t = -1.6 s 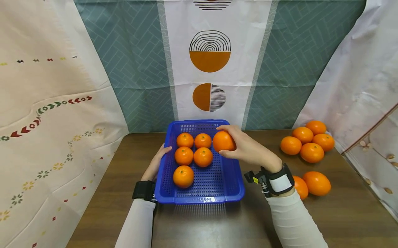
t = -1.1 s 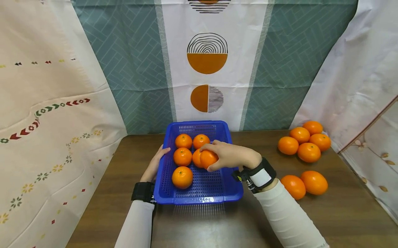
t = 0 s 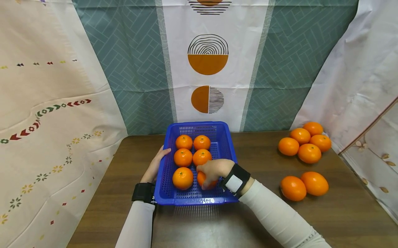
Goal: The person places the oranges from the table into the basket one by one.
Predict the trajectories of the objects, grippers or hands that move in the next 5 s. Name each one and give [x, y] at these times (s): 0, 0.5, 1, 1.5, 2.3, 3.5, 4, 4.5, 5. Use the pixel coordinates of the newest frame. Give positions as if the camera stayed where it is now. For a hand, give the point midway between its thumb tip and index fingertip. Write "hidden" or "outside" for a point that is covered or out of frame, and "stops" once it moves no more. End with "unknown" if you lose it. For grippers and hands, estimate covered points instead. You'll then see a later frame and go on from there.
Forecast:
right hand: [198, 182] [195, 179] [192, 177] [193, 177] [194, 160] [232, 138] [260, 139] [279, 161] [277, 175]

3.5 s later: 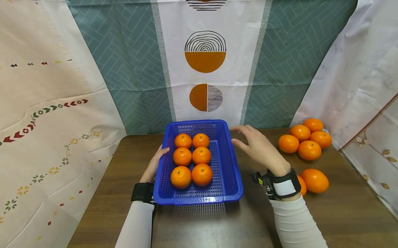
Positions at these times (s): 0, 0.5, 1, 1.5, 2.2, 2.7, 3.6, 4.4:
orange: [297, 186] [297, 186] [297, 186] [297, 186] [286, 183] [281, 173] [273, 168] [268, 151]
right hand: [231, 136] [259, 137] [278, 159] [277, 172] [276, 174] [270, 165] [261, 168] [257, 146]

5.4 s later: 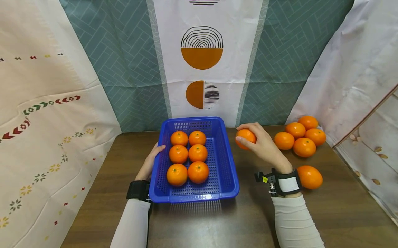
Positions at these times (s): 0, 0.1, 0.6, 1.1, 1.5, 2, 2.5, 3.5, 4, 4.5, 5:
orange: [246, 139] [245, 139] [238, 134] [224, 132] [215, 129] [204, 127] [205, 132] [211, 141] [210, 148] stops
right hand: [236, 134] [236, 135] [230, 131] [215, 131] [206, 126] [195, 125] [196, 130] [203, 141] [203, 147] [203, 147] [202, 143]

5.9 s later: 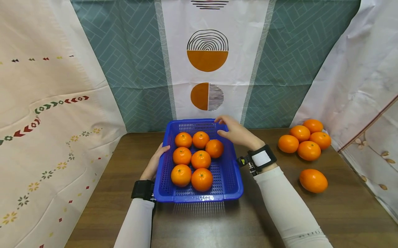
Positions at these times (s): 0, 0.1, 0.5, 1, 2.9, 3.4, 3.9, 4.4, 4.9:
orange: [313, 180] [313, 180] [313, 180] [313, 180] [313, 180] [311, 176] [307, 167] [287, 147] [274, 138]
right hand: [215, 127] [218, 126] [232, 123] [259, 125] unknown

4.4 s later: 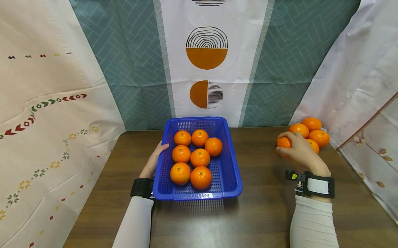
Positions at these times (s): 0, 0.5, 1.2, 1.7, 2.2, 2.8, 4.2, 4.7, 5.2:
orange: [287, 145] [273, 135] [247, 127] [235, 129] [218, 135] [212, 154] [214, 171] stops
right hand: [278, 143] [265, 131] [237, 126] [224, 130] [208, 136] [202, 154] [205, 166] [207, 169] [208, 164]

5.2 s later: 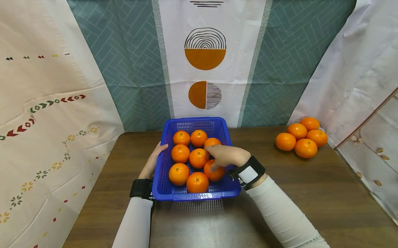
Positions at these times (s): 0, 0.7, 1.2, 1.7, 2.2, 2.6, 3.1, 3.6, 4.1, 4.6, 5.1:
right hand: [207, 164] [209, 144] [222, 132] [241, 125] [255, 125] [268, 126] [276, 130] [277, 134] [276, 136] [271, 140] [270, 140]

